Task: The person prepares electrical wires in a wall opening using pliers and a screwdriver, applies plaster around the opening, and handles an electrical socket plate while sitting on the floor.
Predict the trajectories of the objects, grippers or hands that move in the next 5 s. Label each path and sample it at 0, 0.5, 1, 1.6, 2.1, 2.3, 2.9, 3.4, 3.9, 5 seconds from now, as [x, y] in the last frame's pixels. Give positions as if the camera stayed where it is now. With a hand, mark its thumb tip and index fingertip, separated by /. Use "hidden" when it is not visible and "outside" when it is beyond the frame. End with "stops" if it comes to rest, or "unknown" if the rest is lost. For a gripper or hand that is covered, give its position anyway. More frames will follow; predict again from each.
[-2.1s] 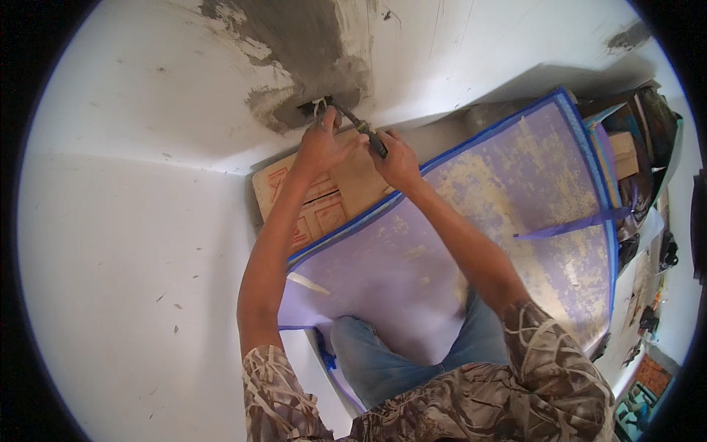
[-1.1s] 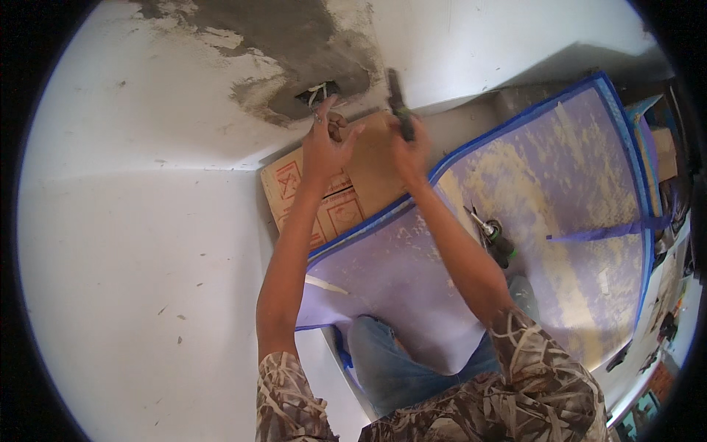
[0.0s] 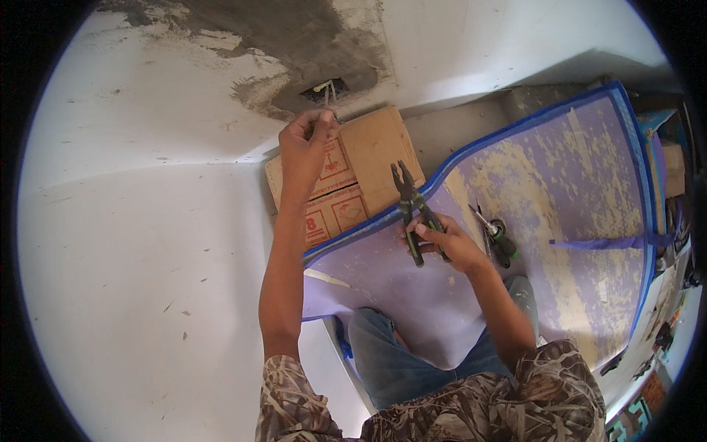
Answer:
green and black pliers: [414, 207] [411, 254] [421, 250] [418, 258] [418, 289] [420, 298] [418, 302] [416, 298] [421, 302] [421, 302]
left hand: [329, 111]/[333, 123] [339, 125]/[345, 125] [299, 136]/[311, 146] [316, 119]/[312, 122] [315, 119]/[312, 130] [313, 116]/[309, 123] [300, 121]/[305, 124] [319, 122]/[332, 118] [312, 95]/[314, 106] [336, 100]/[336, 106]
right hand: [418, 225]/[408, 228] [415, 274]/[411, 273] [428, 271]/[425, 270] [424, 280]/[422, 277] [434, 301]/[430, 290] [437, 311]/[432, 299] [436, 316]/[426, 303] [427, 313]/[425, 300] [369, 131]/[371, 129] [351, 116]/[347, 119]

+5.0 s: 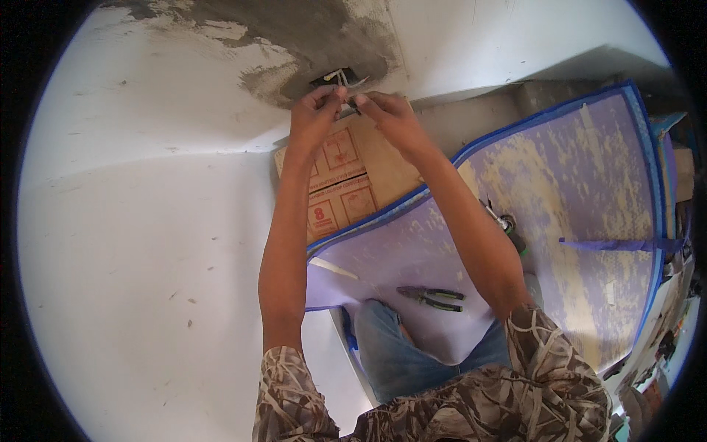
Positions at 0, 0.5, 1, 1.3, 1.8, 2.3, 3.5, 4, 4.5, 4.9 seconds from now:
strip of black electrical tape: [353, 105] [363, 108] [357, 107] [383, 116] [388, 131] [428, 239] [443, 132] stops
left hand: [346, 88]/[346, 95] [353, 86]/[351, 92] [350, 87]/[349, 94] [355, 86]/[354, 92] [353, 85]/[354, 90] [349, 89]/[349, 98] [342, 119]/[348, 126] [365, 120]/[367, 121] [361, 124]/[364, 125] [383, 147]/[390, 149]
right hand: [361, 105]/[358, 108] [373, 133]/[373, 127] [360, 119]/[362, 110] [411, 132]/[406, 126] [418, 161]/[415, 158] [447, 249]/[447, 246] [474, 244]/[469, 241] [466, 218]/[466, 216] [391, 106]/[387, 109] [383, 114]/[375, 122]

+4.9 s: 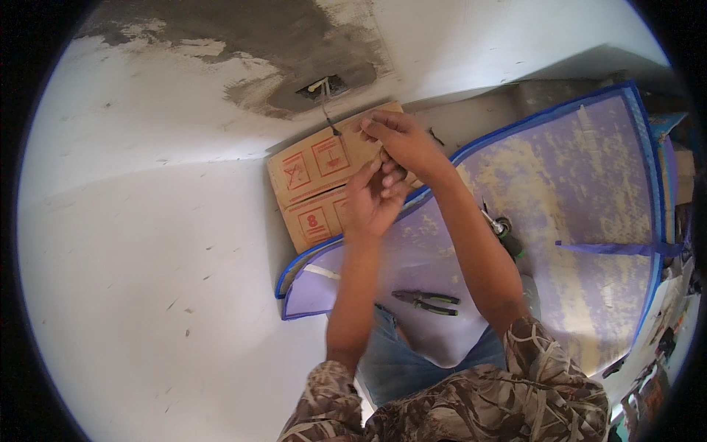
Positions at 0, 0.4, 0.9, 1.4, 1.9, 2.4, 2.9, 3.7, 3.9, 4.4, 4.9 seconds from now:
electrical wires: [325, 101] [323, 96] [334, 94] [332, 95] [335, 96] [339, 98] [336, 100] [338, 97] [337, 97] [337, 97] [322, 98]
left hand: [372, 156]/[379, 159] [320, 104]/[326, 107] [342, 101]/[343, 105] [338, 104]/[338, 107] [339, 102]/[342, 104] [353, 127]/[360, 128] [352, 136]/[357, 132] [360, 138]/[365, 131] [361, 142]/[366, 135] [362, 146]/[372, 138] [414, 200]/[420, 196]
right hand: [371, 122]/[364, 130] [352, 132]/[351, 135] [366, 139]/[369, 138] [390, 163]/[388, 176] [356, 131]/[358, 139] [368, 146]/[366, 139] [368, 149]/[363, 139] [364, 125]/[361, 135] [360, 128]/[359, 136] [364, 130]/[362, 140] [421, 199]/[421, 198]

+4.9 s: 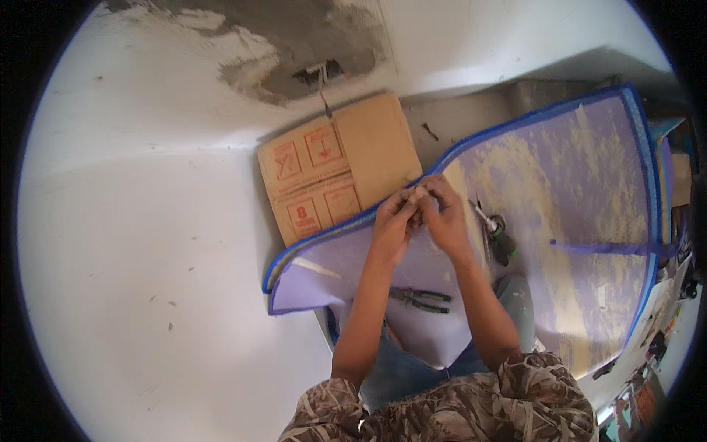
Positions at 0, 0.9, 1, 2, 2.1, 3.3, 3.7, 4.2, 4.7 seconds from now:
green and black pliers: [418, 298] [415, 294] [415, 293] [362, 155] [361, 156] [409, 278] [441, 278] [440, 272] [445, 293]
left hand: [410, 191]/[417, 188] [405, 140]/[401, 142] [388, 145]/[386, 149] [326, 75]/[330, 79] [325, 75]/[330, 79] [325, 75]/[332, 83] [289, 100]/[292, 100] [395, 219]/[399, 202] [408, 276]/[410, 273]
right hand: [417, 191]/[418, 190] [422, 308]/[419, 293] [426, 309]/[426, 294] [381, 171]/[366, 181] [381, 170]/[366, 180] [414, 295]/[412, 298] [449, 302]/[446, 292] [446, 302]/[436, 296] [457, 317]/[450, 305]

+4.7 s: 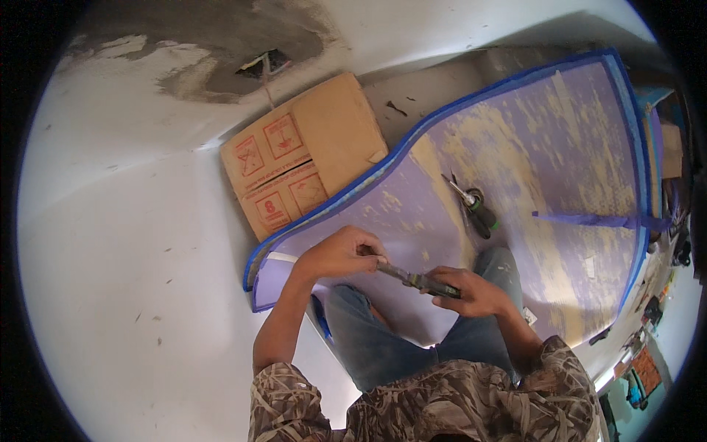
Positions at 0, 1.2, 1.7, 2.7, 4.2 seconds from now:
green and black pliers: [418, 282] [427, 251] [411, 229] [361, 146] [339, 102]
electrical wires: [266, 73] [266, 73] [285, 61] [265, 63] [273, 59]
left hand: [381, 263]/[384, 259] [246, 108]/[260, 85] [297, 75]/[299, 65] [275, 67]/[266, 67] [297, 67]/[292, 63]
right hand: [436, 301]/[428, 289] [436, 282]/[429, 271] [421, 261]/[413, 251] [362, 172]/[351, 162] [340, 133]/[344, 110]

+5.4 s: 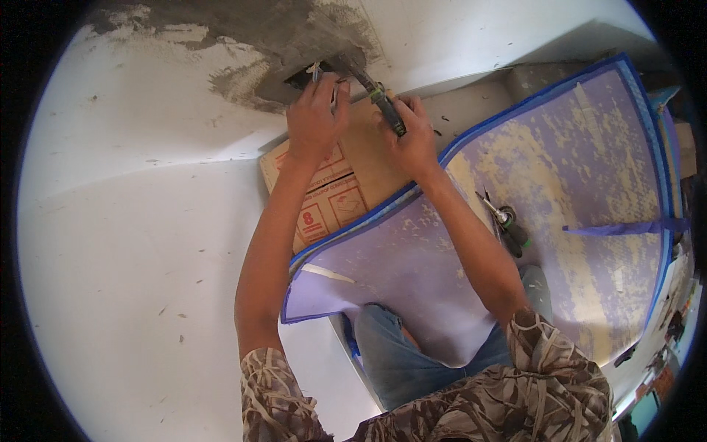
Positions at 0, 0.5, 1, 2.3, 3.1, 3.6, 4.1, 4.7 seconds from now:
green and black pliers: [377, 96] [381, 83] [368, 79] [464, 328] [478, 336] stops
white socket plate: [559, 338] [559, 338] [559, 338] [559, 338] [549, 332] [542, 339] [491, 374] [485, 382]
electrical wires: [317, 73] [315, 75] [315, 72] [323, 95] stops
left hand: [348, 87]/[337, 78] [386, 93]/[341, 89] [370, 85]/[334, 92] [351, 251]/[358, 244] [419, 387]/[434, 371] [481, 364]/[489, 353] [472, 379]/[484, 372] [479, 400]/[483, 388]
right hand: [385, 119]/[390, 105] [391, 101]/[400, 91] [373, 90]/[381, 79] [475, 341]/[471, 328] [543, 343]/[560, 329] [531, 360]/[551, 338] [500, 391]/[505, 371] [489, 394]/[498, 370]

